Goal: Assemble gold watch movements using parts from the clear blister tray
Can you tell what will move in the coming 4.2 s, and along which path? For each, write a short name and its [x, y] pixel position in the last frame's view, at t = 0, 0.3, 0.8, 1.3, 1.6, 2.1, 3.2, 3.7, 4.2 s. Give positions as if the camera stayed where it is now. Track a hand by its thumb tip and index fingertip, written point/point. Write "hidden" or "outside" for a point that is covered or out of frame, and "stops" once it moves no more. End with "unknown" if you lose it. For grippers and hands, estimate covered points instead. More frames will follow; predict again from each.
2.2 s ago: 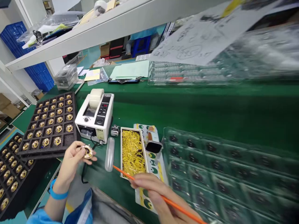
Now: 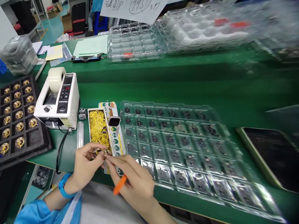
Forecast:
orange plastic pry stick: [121, 184] [117, 164] [118, 153] [260, 144] [222, 168] [203, 155] [145, 202] [142, 157] [138, 155]
gold watch case: [99, 154] [103, 151] [89, 142] [82, 142] [87, 144] [109, 152] [111, 156] [110, 154] [111, 153]
small black watch part: hidden hidden hidden hidden hidden [194, 158] [113, 169] [111, 156] [110, 154]
left hand: [104, 153]/[106, 149] [103, 158]/[108, 142] [93, 148]/[90, 134] [86, 144]/[81, 133] [88, 144]/[84, 134] [114, 157]/[114, 147] [113, 162]/[113, 167] [108, 161]/[113, 143] [109, 160]/[113, 142]
right hand: [111, 161]/[106, 158] [110, 150]/[107, 150] [110, 149]/[112, 157] [229, 142]/[222, 145] [210, 163]/[207, 165] [193, 159]/[196, 163] [125, 167]/[116, 169] [116, 154]/[116, 160] [116, 151]/[117, 158]

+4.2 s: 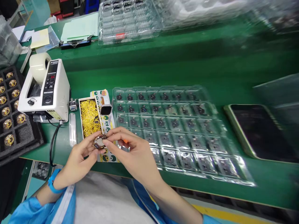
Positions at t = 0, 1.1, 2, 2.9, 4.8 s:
orange plastic pry stick: [126, 142] [111, 138] [114, 159] [122, 161] hidden
gold watch case: [100, 142] [97, 141] [93, 144] [92, 145] hidden
left hand: [99, 149]/[102, 131] [101, 140]/[98, 134] [101, 145]/[99, 137] [96, 142]/[91, 141] [49, 119]/[52, 123]
right hand: [105, 140]/[106, 146] [102, 137]/[103, 142] [102, 144]/[95, 142] [103, 143]/[102, 140] unknown

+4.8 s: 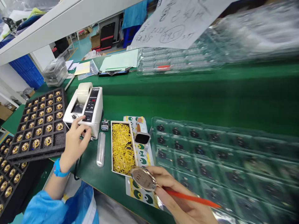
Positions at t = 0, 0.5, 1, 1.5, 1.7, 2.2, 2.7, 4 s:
orange plastic pry stick: hidden [174, 176] [170, 178] [171, 182] [173, 178] [170, 173] [177, 176] [176, 178]
gold watch case: hidden [146, 173] [141, 172] [140, 171] [141, 170] [139, 168] [145, 169] [147, 171]
left hand: [88, 130]/[89, 134] [139, 175]/[134, 188] [135, 175]/[135, 187] [132, 172]/[129, 182] [131, 172]/[126, 182] [134, 162]/[136, 160] [131, 166]/[139, 169] [144, 167]/[144, 168]

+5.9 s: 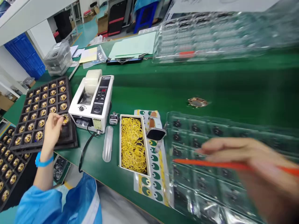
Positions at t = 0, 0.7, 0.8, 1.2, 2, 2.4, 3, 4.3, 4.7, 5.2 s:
orange plastic pry stick: hidden [220, 211] outside [227, 213] [184, 217] [167, 187] [157, 167] outside outside outside
gold watch case: [64, 119] [148, 156] [149, 157] [153, 160] [142, 165] [148, 166] [114, 142] [157, 175] [157, 174] [154, 169]
small black watch part: hidden hidden hidden hidden hidden hidden hidden [156, 188] [153, 183] [168, 184]
left hand: [67, 117]/[65, 120] [137, 159]/[139, 143] [138, 158]/[139, 142] [144, 161]/[145, 145] [150, 167]/[147, 164] [144, 174]/[157, 159] [115, 147]/[109, 133] [159, 181]/[150, 186] [160, 179]/[150, 186] [157, 186]/[162, 174]

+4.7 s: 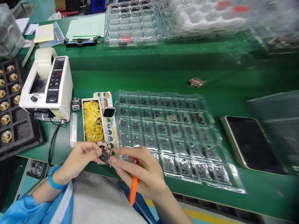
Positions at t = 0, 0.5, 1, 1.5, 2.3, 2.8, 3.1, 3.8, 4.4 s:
orange plastic pry stick: [134, 185] [150, 169] [148, 201] [148, 201] [129, 149] [124, 149] [114, 145] [115, 171] [121, 167]
gold watch case: [105, 149] [101, 147] [101, 150] [100, 149] [100, 148] [100, 146] [97, 144] [96, 145] [97, 149]
small black watch part: [104, 157] [113, 154] [114, 171] [114, 169] [101, 150] [100, 147] hidden hidden hidden
left hand: [108, 152]/[103, 160] [106, 159]/[109, 148] [105, 166]/[113, 171] [104, 164]/[111, 168] [97, 156]/[102, 137] [100, 152]/[103, 138] [102, 144]/[100, 139] [100, 145]/[97, 148] [103, 149]/[97, 145]
right hand: [117, 157]/[110, 160] [118, 153]/[118, 158] [122, 167]/[114, 168] [118, 166]/[115, 167] [106, 147]/[106, 154] [105, 144]/[105, 152] [104, 142]/[105, 141] [110, 156]/[98, 148] [105, 149]/[104, 148]

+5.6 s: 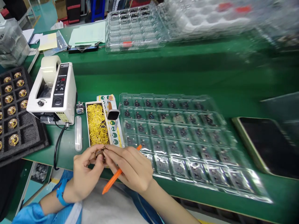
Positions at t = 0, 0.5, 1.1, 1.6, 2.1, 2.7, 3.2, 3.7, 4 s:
orange plastic pry stick: [120, 171] [121, 175] [123, 179] [118, 172] [141, 168] [122, 157] [119, 144] [131, 150] [141, 154]
gold watch case: [99, 153] [100, 154] [101, 157] [98, 153] [98, 154] [97, 151] [97, 146] [107, 153] [115, 158]
left hand: [101, 154]/[106, 147] [102, 157]/[108, 148] [102, 159]/[108, 152] [102, 155]/[105, 150] [104, 149]/[96, 150] [101, 153]/[102, 150] [91, 154]/[93, 140] [56, 120]/[57, 126] [79, 138]/[77, 155]
right hand: [108, 155]/[104, 152] [108, 155]/[106, 155] [108, 158]/[103, 156] [106, 155]/[104, 154] [115, 152]/[110, 149] [107, 149]/[115, 165] [104, 152]/[105, 158] unknown

